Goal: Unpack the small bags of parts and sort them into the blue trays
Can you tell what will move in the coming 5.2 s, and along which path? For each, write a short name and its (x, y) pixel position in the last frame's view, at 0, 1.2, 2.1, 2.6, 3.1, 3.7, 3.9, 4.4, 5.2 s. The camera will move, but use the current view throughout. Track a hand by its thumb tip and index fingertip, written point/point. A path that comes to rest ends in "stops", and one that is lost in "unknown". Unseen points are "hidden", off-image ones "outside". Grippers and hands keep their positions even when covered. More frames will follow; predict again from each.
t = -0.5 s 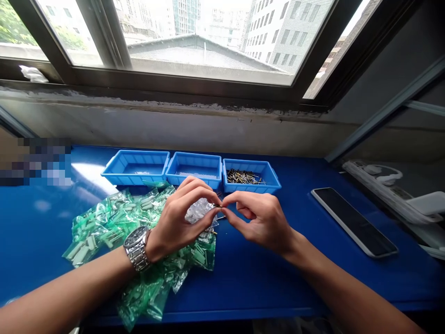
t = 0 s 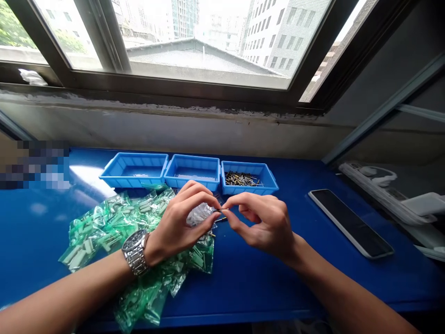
small metal pin: hidden (220, 226) (222, 213) (225, 210) (219, 207) (219, 207) (218, 208) (221, 216) (219, 208)
left hand: (219, 212)/(220, 210) (206, 199)/(212, 199) (225, 216)/(221, 216) (222, 215)/(221, 214) (218, 208)/(218, 206) (220, 210)/(219, 207) (220, 211)/(220, 208) (223, 217)/(223, 216) (219, 210)/(219, 207)
right hand: (224, 211)/(225, 212) (227, 223)/(229, 224) (221, 214)/(225, 214) (224, 213)/(227, 213) (223, 211)/(225, 211) (222, 210)/(226, 210) (217, 214)/(219, 211) (222, 218)/(225, 217) (223, 211)/(225, 211)

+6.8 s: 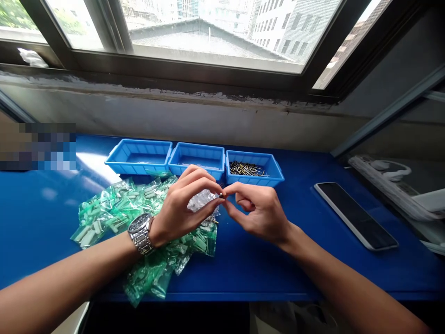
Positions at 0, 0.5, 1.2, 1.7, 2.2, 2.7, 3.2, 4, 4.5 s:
small metal pin: hidden hidden (220, 221) (228, 195) (230, 197) (225, 194) (225, 199) (227, 195) (229, 195)
left hand: (225, 198)/(224, 196) (215, 187)/(220, 184) (214, 186)/(221, 185) (223, 196)/(222, 196) (223, 197)/(224, 198) (221, 193)/(222, 194) (223, 199)/(226, 200) (222, 195)/(222, 196) (221, 196)/(223, 196)
right hand: (223, 201)/(222, 200) (243, 182)/(242, 180) (232, 220)/(230, 221) (238, 198)/(239, 198) (228, 201)/(229, 197) (227, 200)/(226, 196) (227, 202)/(226, 198) (229, 200)/(227, 196) (228, 199)/(228, 195)

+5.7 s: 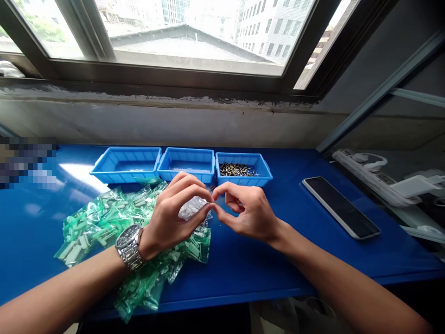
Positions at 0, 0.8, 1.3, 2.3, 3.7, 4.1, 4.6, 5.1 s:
small clear bag with metal parts: hidden hidden hidden (207, 178) (207, 183) (206, 180) (203, 186) (183, 167)
left hand: (213, 202)/(212, 203) (210, 196)/(212, 194) (190, 178)/(197, 179) (200, 178)/(198, 184) (205, 180)/(199, 187) (205, 181)/(199, 185) (200, 177)/(193, 192) (172, 145)/(172, 150)
right hand: (213, 208)/(212, 202) (217, 203)/(216, 199) (223, 190)/(218, 183) (216, 175)/(207, 179) (215, 182)/(214, 187) (215, 180)/(211, 178) (216, 181)/(218, 200) (215, 208)/(222, 207)

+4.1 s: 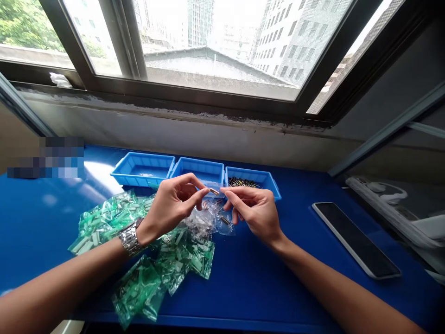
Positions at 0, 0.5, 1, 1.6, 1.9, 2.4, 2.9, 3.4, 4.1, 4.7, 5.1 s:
small clear bag with metal parts: (215, 193) (212, 199) (194, 177) (194, 177) (194, 177) (194, 177) (194, 177) (194, 177) (194, 177) hidden hidden
small clear bag with metal parts: (226, 223) (226, 223) (224, 224) (220, 211) (210, 201) (209, 199) (212, 191) (211, 196) (209, 195) (210, 192) (209, 202)
left hand: (214, 194)/(208, 197) (210, 189)/(202, 203) (186, 156)/(185, 160) (202, 187)/(206, 190) (209, 201)/(205, 202) (207, 197)/(205, 198) (201, 194)/(208, 189) (204, 197)/(206, 195) (206, 197)/(204, 197) (205, 196)/(206, 193) (209, 196)/(198, 204)
right hand: (224, 194)/(219, 191) (224, 195)/(225, 214) (220, 222)/(228, 221) (228, 210)/(226, 216) (218, 201)/(213, 206) (216, 202)/(213, 205) (222, 199)/(217, 188) (220, 199)/(216, 197) (219, 196)/(214, 194) (219, 197)/(215, 189) (218, 198)/(216, 205)

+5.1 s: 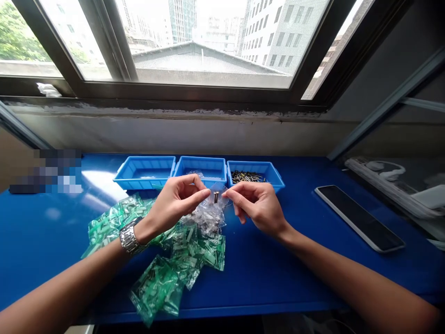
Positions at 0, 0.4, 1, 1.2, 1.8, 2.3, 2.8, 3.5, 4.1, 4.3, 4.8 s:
small clear bag with metal parts: (216, 197) (215, 193) (196, 174) (196, 174) hidden hidden hidden hidden hidden hidden hidden
small clear bag with metal parts: hidden hidden hidden hidden (217, 201) (216, 194) (218, 194) (215, 182) (218, 195) (218, 195) (216, 185)
left hand: (215, 192)/(205, 200) (212, 192)/(210, 190) (189, 167)/(192, 163) (192, 171)/(196, 172) (205, 184)/(209, 186) (212, 193)/(210, 195) (214, 195)/(209, 199) (209, 190)/(214, 180) (217, 195)/(212, 202) (218, 195)/(213, 202) (210, 192)/(215, 178)
right hand: (225, 192)/(223, 200) (226, 193)/(221, 191) (220, 201)/(219, 204) (211, 216)/(210, 201) (226, 190)/(226, 196) (223, 194)/(221, 196) (225, 191)/(224, 198) (227, 195)/(223, 177) (227, 192)/(225, 201) (227, 191)/(227, 201) (228, 192)/(224, 178)

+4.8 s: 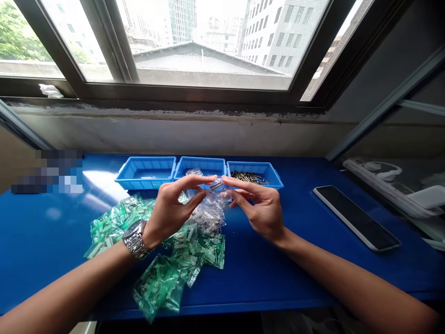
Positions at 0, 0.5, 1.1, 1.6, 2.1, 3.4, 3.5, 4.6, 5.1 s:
small clear bag with metal parts: (216, 186) (195, 164) (197, 175) hidden hidden hidden hidden hidden hidden
small clear bag with metal parts: hidden hidden hidden (214, 208) (216, 201) (219, 189) (219, 191) (222, 186) (220, 199)
left hand: (210, 192)/(215, 179) (194, 164)/(194, 170) (195, 172)/(197, 178) (204, 183)/(206, 189) (215, 199)/(214, 203) (207, 191)/(217, 181) (209, 192)/(214, 187) (209, 195)/(217, 179) (216, 196)/(213, 205)
right hand: (227, 192)/(223, 178) (232, 187)/(231, 205) (217, 216)/(214, 216) (217, 204)/(222, 208) (224, 192)/(229, 196) (229, 197)/(224, 183) (229, 197)/(223, 187) (231, 194)/(226, 181) (226, 192)/(227, 198)

